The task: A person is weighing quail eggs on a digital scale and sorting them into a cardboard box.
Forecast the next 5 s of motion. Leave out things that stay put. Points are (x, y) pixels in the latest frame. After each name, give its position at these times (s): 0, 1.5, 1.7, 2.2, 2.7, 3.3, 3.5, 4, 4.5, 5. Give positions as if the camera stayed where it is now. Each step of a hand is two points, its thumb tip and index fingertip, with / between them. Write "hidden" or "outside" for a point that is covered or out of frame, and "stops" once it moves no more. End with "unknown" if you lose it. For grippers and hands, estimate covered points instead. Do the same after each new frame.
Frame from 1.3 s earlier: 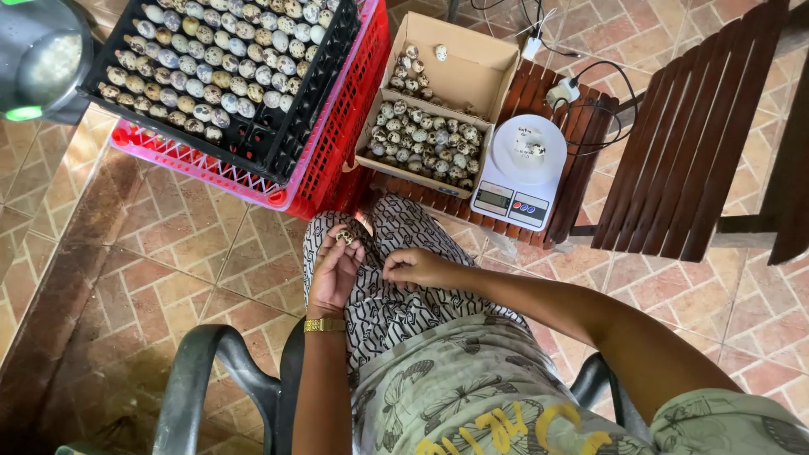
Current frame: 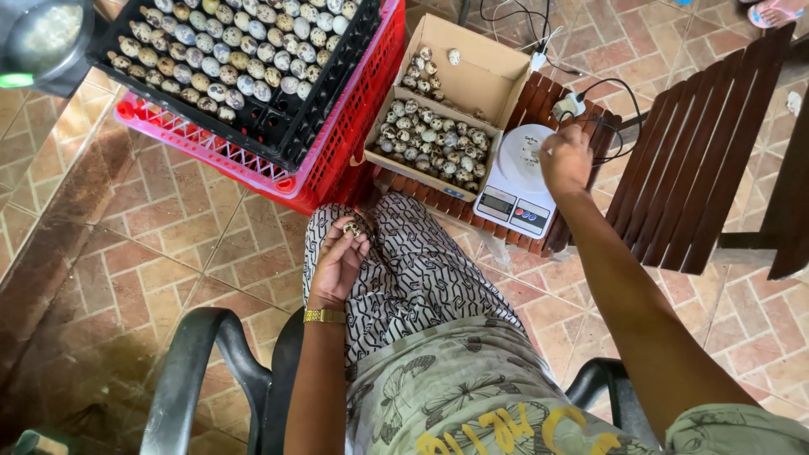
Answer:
speckled quail egg: (545, 152) (537, 150) (505, 147) hidden hidden hidden hidden hidden hidden hidden
dark-spotted quail egg: (353, 229) (357, 227) (359, 228) (357, 230) (357, 229) (368, 232) (376, 235) (386, 237) (528, 144) (538, 160)
left hand: (351, 232)/(353, 219) (354, 231)/(355, 217) (356, 232)/(357, 219) (354, 232)/(354, 219) (355, 233)/(355, 218) (366, 235)/(366, 215) (375, 237)/(373, 217) stops
right hand: (539, 154)/(543, 154) (530, 151)/(539, 149) (494, 150)/(500, 148) (482, 155)/(489, 154) (478, 157)/(491, 150) (392, 220)/(388, 205) (378, 248)/(375, 229) (389, 250)/(386, 231) (522, 157)/(535, 152) (534, 165)/(548, 162)

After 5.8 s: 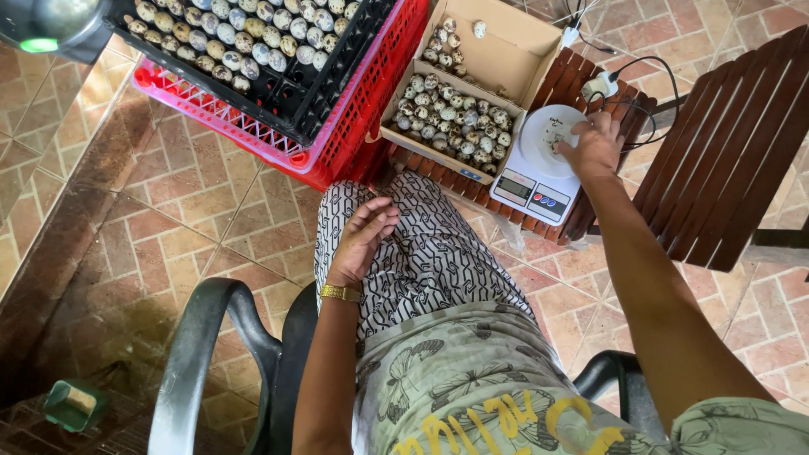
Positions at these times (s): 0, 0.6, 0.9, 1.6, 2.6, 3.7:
right hand: (556, 145)/(573, 136) (414, 284)/(405, 280) (410, 274)/(406, 270) (412, 272)/(408, 266) (415, 270)/(407, 263) (554, 145)/(562, 146)

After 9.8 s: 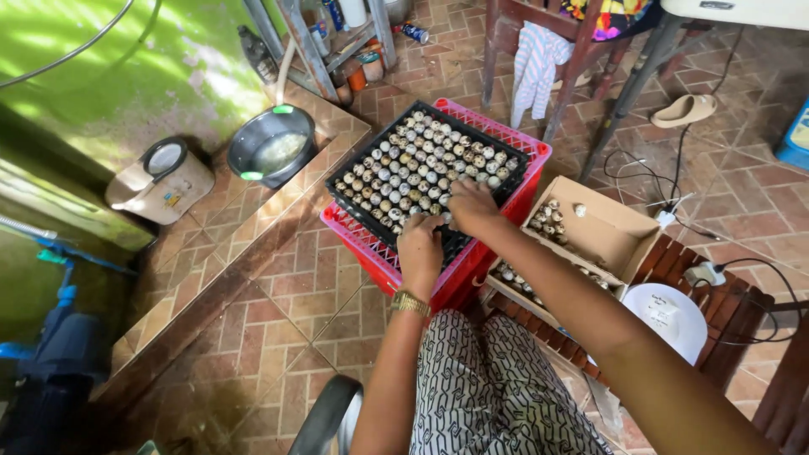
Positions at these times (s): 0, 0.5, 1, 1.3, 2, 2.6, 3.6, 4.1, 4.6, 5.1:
pale quail egg: hidden hidden hidden hidden (657, 295) (657, 323) (664, 326) stops
pale greenish quail egg: hidden hidden hidden hidden (518, 298) (562, 360) stops
left hand: (436, 233)/(441, 222) (439, 224)/(438, 213) (442, 223)/(438, 216) (443, 225)/(438, 215) (524, 301)/(522, 296) (568, 359)/(564, 356) stops
right hand: (447, 230)/(453, 216) (447, 221)/(450, 201) (446, 200)/(456, 210) (434, 214)/(451, 207) (631, 302)/(642, 299) (646, 333)/(660, 334) (624, 344)/(628, 332) (579, 413)/(575, 403) (583, 430)/(581, 429) (587, 433)/(581, 428)

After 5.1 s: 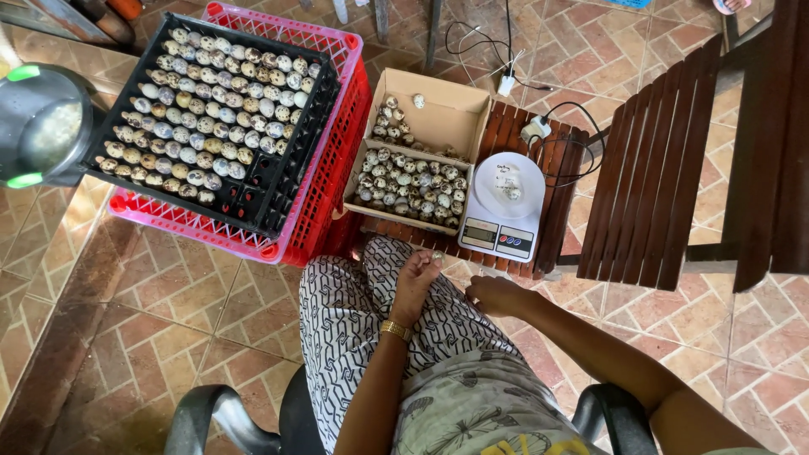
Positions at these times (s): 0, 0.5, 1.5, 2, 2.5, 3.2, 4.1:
pale greenish quail egg: (436, 255) (435, 257) (434, 258) (431, 259) (414, 257) stops
left hand: (440, 258)/(438, 255) (440, 261)/(438, 256) (438, 262)/(435, 258) (434, 262)/(431, 257) (418, 254)/(415, 255) stops
right hand: (477, 307)/(473, 305) (500, 257)/(498, 252) (522, 205)/(525, 200) (519, 192)/(521, 191) (520, 189)/(523, 186) (514, 191)/(525, 183) (432, 203)/(433, 191)

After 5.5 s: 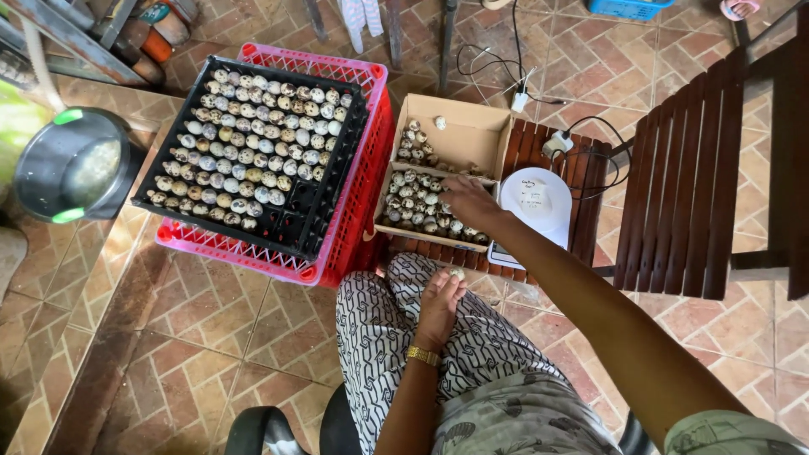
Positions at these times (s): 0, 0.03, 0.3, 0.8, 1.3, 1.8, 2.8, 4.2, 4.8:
pale greenish quail egg: (458, 274) (457, 274) (456, 274) (473, 276) (555, 193) (540, 199) (532, 202) stops
left hand: (458, 274)/(454, 274) (458, 274)/(454, 274) (459, 272)/(458, 272) (474, 282)/(473, 279) (465, 281)/(470, 273) (464, 282)/(469, 273) (458, 279)/(462, 271) (420, 277)/(424, 279) (432, 278)/(435, 277)
right hand: (447, 209)/(438, 197) (446, 209)/(437, 196) (458, 273)/(449, 264) (478, 287)/(468, 275) (542, 199)/(550, 194) (533, 207)/(540, 203) (521, 212)/(522, 197) (620, 407)/(630, 391) (622, 410)/(627, 400)

